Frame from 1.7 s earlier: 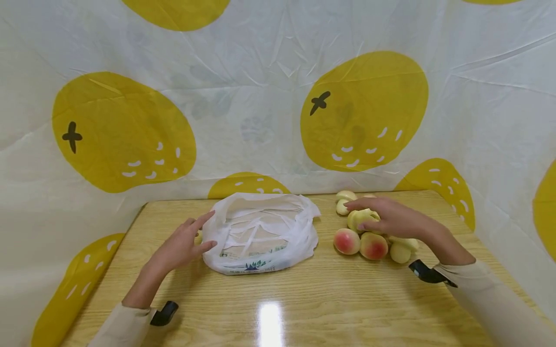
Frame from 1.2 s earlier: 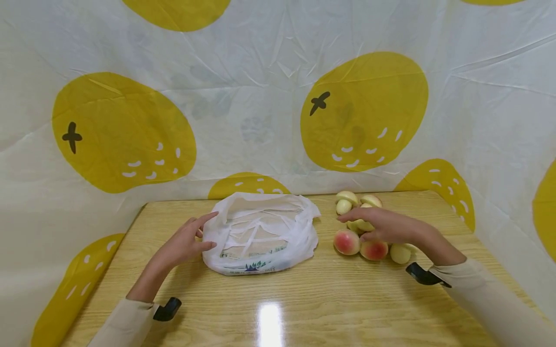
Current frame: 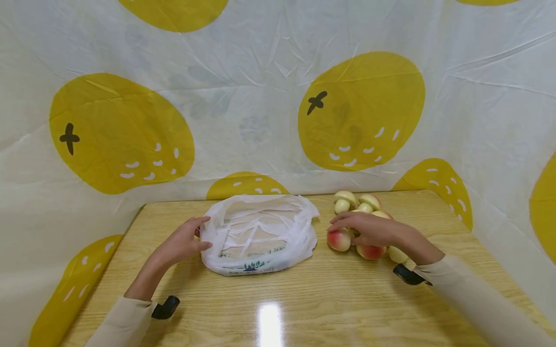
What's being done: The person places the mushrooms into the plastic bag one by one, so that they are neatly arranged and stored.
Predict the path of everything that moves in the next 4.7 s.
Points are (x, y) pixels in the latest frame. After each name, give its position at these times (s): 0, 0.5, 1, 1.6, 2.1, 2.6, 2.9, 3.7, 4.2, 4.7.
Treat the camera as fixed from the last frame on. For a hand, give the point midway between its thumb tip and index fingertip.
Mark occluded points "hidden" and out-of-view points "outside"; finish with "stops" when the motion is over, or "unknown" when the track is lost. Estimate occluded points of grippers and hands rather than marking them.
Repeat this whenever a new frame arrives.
cream toy mushroom with red-tipped cap: (340, 239) (334, 238) (334, 236) (334, 235) (334, 233) (327, 226) (323, 220) (302, 213) (290, 212) (274, 212)
right hand: (347, 239) (341, 237) (341, 234) (339, 234) (338, 233) (329, 225) (325, 219) (304, 213) (291, 211) (274, 211)

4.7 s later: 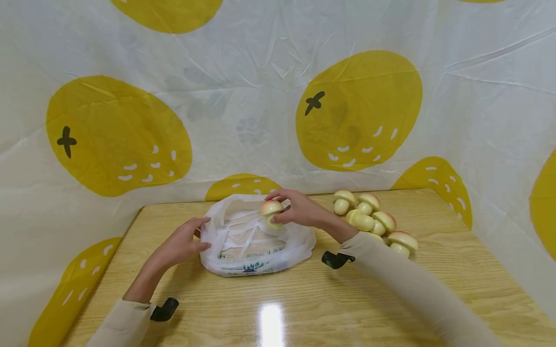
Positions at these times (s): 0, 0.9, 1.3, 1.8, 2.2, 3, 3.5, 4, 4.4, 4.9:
cream toy mushroom with red-tipped cap: (272, 213) (249, 215) (240, 215) (233, 219) stops
right hand: (273, 212) (249, 214) (240, 216) (233, 218) (233, 219) (233, 215) (244, 212) (263, 210) (283, 215) (311, 211)

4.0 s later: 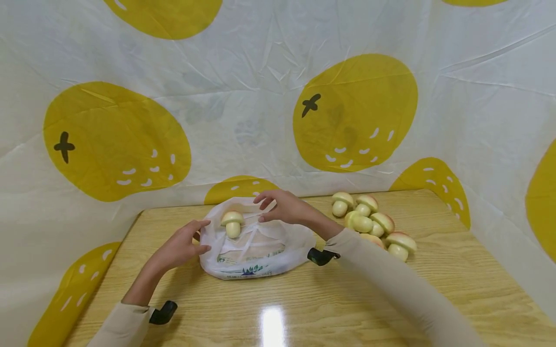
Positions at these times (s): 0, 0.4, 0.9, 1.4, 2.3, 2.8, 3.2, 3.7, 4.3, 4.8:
cream toy mushroom with red-tipped cap: (358, 223) (358, 223) (358, 223) (358, 223) (358, 223) (358, 223) (358, 225) (353, 224) (346, 221) (340, 216)
right hand: (261, 213) (281, 217) (309, 213) (332, 215) (356, 213) (358, 218) (357, 221) (355, 224) (348, 219) (342, 214)

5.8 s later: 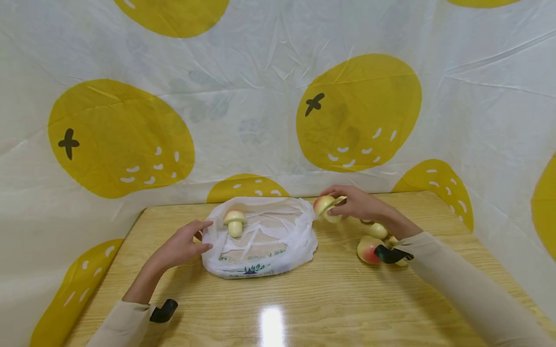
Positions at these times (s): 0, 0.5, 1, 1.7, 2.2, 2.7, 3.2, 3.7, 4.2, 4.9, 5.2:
cream toy mushroom with red-tipped cap: (327, 207) (317, 206) (306, 207) (292, 208) (281, 209) (273, 209) (267, 213) (259, 216) (257, 218) (251, 217) (251, 217)
right hand: (330, 206) (321, 205) (310, 206) (294, 207) (283, 207) (275, 206) (268, 210) (262, 212) (261, 214) (259, 214) (257, 211)

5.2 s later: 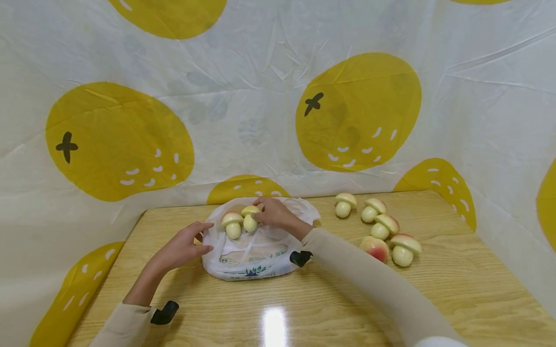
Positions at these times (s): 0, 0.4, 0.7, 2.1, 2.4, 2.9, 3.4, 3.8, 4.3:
right hand: (257, 212) (260, 211) (259, 215) (298, 205) (312, 202) (331, 198) (343, 197) (350, 199) (346, 203)

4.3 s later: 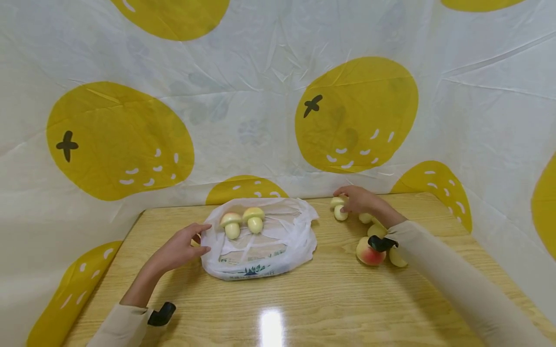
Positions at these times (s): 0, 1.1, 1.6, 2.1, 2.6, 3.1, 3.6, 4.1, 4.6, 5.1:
cream toy mushroom with red-tipped cap: (340, 208) (337, 210) (332, 206) (326, 204) (319, 204) (311, 204) (304, 205) (297, 204) (291, 206) (284, 207)
right hand: (344, 204) (340, 207) (335, 203) (329, 201) (322, 201) (314, 202) (306, 202) (299, 202) (292, 204) (286, 205)

